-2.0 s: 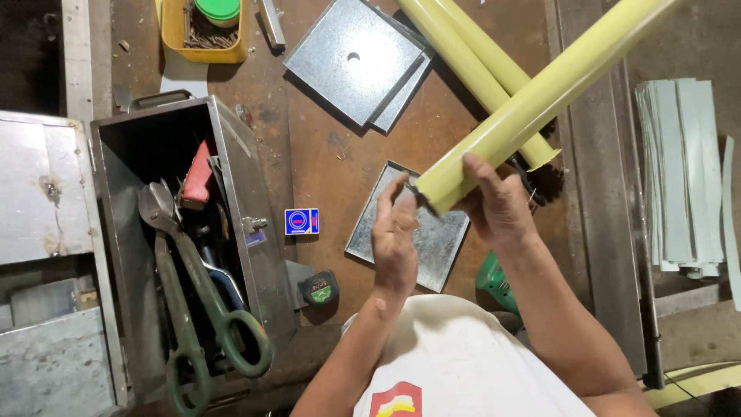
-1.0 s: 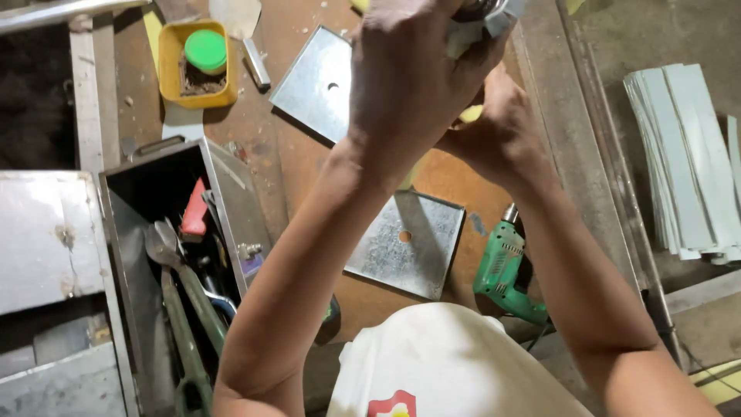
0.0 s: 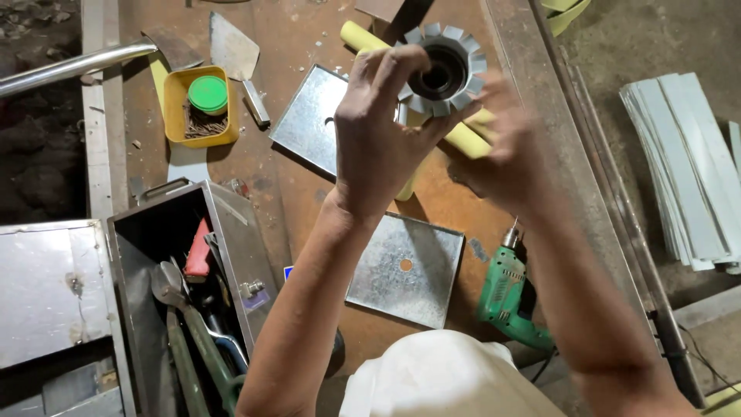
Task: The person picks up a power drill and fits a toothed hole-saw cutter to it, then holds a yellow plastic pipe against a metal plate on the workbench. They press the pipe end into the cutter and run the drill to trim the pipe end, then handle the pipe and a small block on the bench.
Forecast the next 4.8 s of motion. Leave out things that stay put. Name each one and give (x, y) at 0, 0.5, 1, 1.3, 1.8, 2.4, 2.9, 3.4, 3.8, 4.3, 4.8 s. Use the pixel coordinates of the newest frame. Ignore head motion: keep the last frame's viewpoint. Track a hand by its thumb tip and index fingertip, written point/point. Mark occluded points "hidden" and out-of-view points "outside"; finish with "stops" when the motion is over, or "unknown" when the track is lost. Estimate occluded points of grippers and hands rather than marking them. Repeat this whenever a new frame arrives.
yellow metal tube with tabbed end: (428, 104) (414, 108) (417, 112) (419, 114) (383, 144) (514, 169) (509, 178) (504, 185) (521, 200) (501, 234) (510, 211)
round steel ball bearing: (438, 76) hidden hidden hidden (380, 137) hidden hidden hidden hidden hidden hidden
left hand: (469, 102)/(430, 70) (458, 97)/(426, 74) (455, 107)/(429, 84) (458, 110)/(432, 87) (417, 155)/(376, 149) (331, 225)/(352, 208) (335, 217)/(374, 210) (333, 220)/(376, 215) (368, 235)/(382, 234) (385, 269)/(372, 258) (425, 284)/(410, 255)
right hand: (435, 137)/(448, 97) (502, 51)/(445, 58) (474, 77)/(431, 91) (465, 77)/(431, 96) (467, 140)/(457, 172) (470, 192)/(470, 155) (465, 200)/(470, 161) (469, 205)/(471, 168) (424, 235)/(428, 201) (416, 240)/(412, 231) (428, 236)/(435, 210)

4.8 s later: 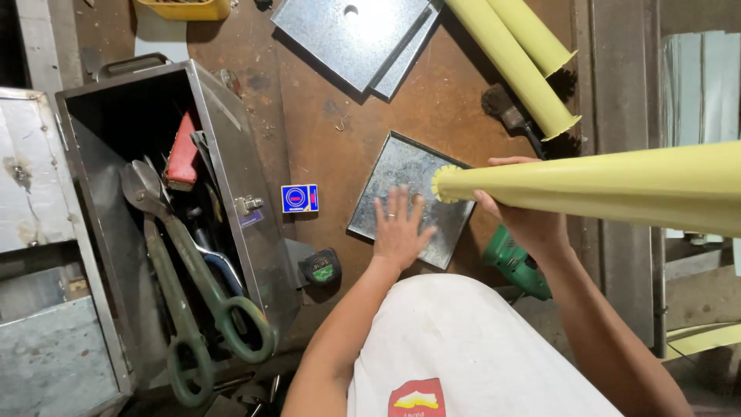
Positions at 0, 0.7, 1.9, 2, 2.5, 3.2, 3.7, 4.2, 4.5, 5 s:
yellow metal tube with tabbed end: (591, 186) (529, 237) (552, 227) (517, 241) (530, 218) (579, 217) (609, 98) (592, 105) (587, 124) (627, 113)
left hand: (437, 234)/(425, 200) (419, 217)/(406, 182) (426, 219)/(387, 172) (429, 222)/(386, 173) (428, 222)/(389, 174) (411, 209)/(394, 191) (471, 196)/(481, 191) (414, 171)/(434, 177) (402, 167)/(412, 152) (451, 173)/(460, 180)
right hand: (477, 192)/(495, 165) (421, 220)/(432, 184) (442, 200)/(451, 172) (447, 202)/(451, 176) (472, 188)/(453, 175) (447, 206)/(463, 172) (586, 110)/(571, 100) (561, 107)/(546, 94) (565, 130)/(572, 116) (623, 107)/(604, 100)

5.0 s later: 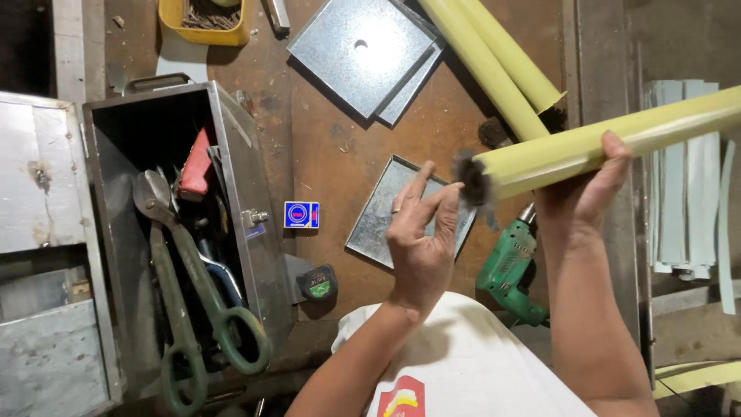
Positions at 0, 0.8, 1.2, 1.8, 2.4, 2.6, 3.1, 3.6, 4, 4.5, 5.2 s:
yellow metal tube with tabbed end: (608, 142) (610, 140) (624, 141) (635, 143) (599, 136) (586, 144) (580, 148) (605, 148) (611, 148) (610, 150) (598, 146)
round steel ball bearing: hidden (525, 193) (495, 185) (492, 182) (480, 174) (495, 192) (505, 202) (494, 200) (477, 194) (490, 190) (491, 196)
left hand: (449, 194)/(456, 201) (526, 186)/(497, 158) (499, 187)/(479, 170) (493, 181)/(474, 159) (490, 197)/(489, 186) (509, 209)/(516, 215) (530, 218)/(525, 233) (495, 206)/(493, 195) (481, 190)/(468, 163) (488, 195)/(477, 187) (503, 208)/(512, 220)
right hand: (604, 136)/(587, 130) (631, 132)/(607, 123) (630, 135)/(614, 124) (630, 138)/(618, 127) (602, 129)/(580, 126) (596, 129)/(571, 127) (595, 135)/(570, 132) (606, 139)/(583, 138) (602, 140)/(586, 140) (610, 139)/(586, 135) (602, 139)/(581, 136)

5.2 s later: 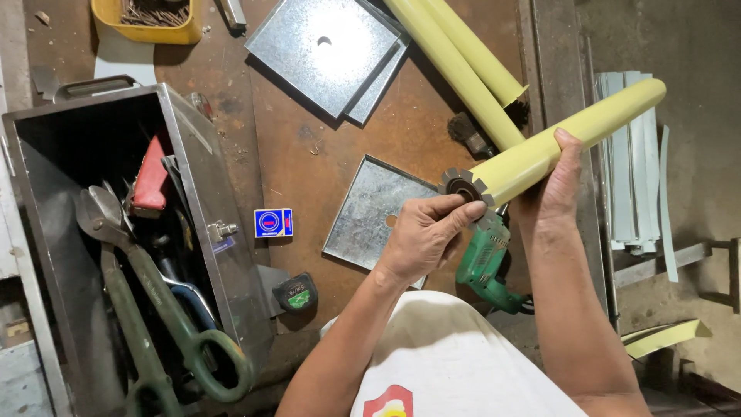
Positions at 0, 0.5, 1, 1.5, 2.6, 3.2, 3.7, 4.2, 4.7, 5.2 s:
yellow metal tube with tabbed end: (563, 140) (559, 127) (358, 41) (334, 35) (353, 58) (328, 93) (358, 92) (452, 172) (489, 211) (469, 277)
round steel ball bearing: (463, 195) (465, 206) (411, 118) (395, 85) (410, 130) (392, 200) hidden hidden hidden hidden
left hand: (476, 207)/(485, 218) (453, 205)/(442, 163) (406, 137)/(392, 97) (371, 111)/(362, 77) (385, 147)/(385, 117) (375, 189)/(375, 164) (399, 188)/(381, 155) (406, 222)/(407, 189) (380, 233)/(368, 203) (376, 233)/(372, 205)
right hand: (565, 133)/(544, 130) (563, 116)/(546, 116) (389, 17)/(362, 42) (390, 115)/(396, 96) (396, 152)/(391, 136) (374, 148)/(359, 162) (380, 207)/(382, 169) (418, 202)/(401, 193) (417, 205)/(400, 196) (399, 207)/(409, 213)

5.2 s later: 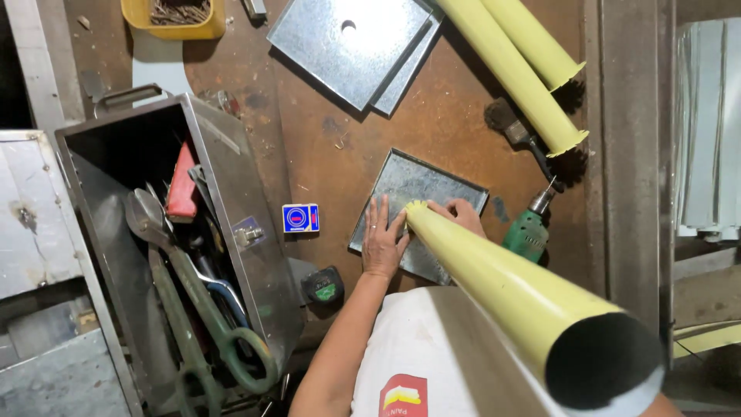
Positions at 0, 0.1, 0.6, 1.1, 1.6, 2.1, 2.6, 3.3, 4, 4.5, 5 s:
yellow metal tube with tabbed end: (504, 287) (501, 281) (476, 236) (485, 214) (510, 216) (541, 250) (559, 269) (549, 262) (482, 224) (449, 243) (393, 293)
left hand: (408, 238)/(404, 211) (408, 237)/(406, 207) (404, 235)/(410, 202) (404, 237)/(410, 205) (405, 237)/(391, 198) (406, 237)/(406, 206) stops
right hand: (433, 209)/(444, 213) (430, 221)/(431, 211) (423, 228)/(422, 208) (426, 222)/(433, 220) (427, 224)/(426, 202) (421, 233)/(429, 207) (418, 233)/(422, 215) (432, 220)/(442, 213) (441, 230)/(447, 221) (457, 216)/(460, 205) (432, 211)/(441, 212)

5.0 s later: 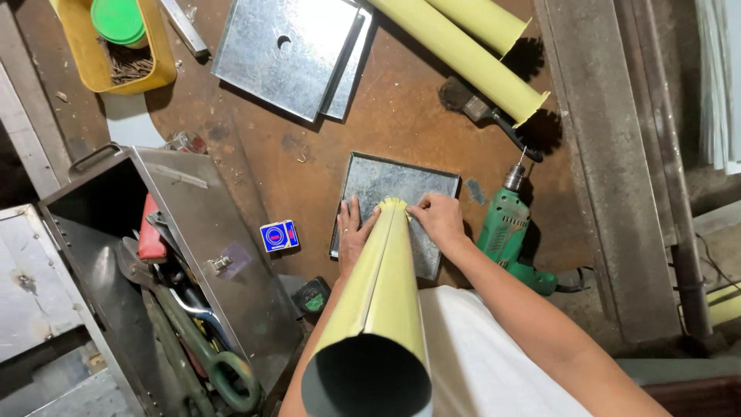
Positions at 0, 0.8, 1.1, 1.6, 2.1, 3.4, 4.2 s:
yellow metal tube with tabbed end: (379, 299) (467, 252) (491, 238) (440, 266) (398, 305) (379, 306) (436, 239)
left hand: (382, 234)/(379, 208) (388, 247)/(354, 203) (387, 242)/(375, 210) (383, 237)/(377, 214) (380, 235)/(379, 212) (380, 230)/(378, 209) (386, 241)/(357, 204)

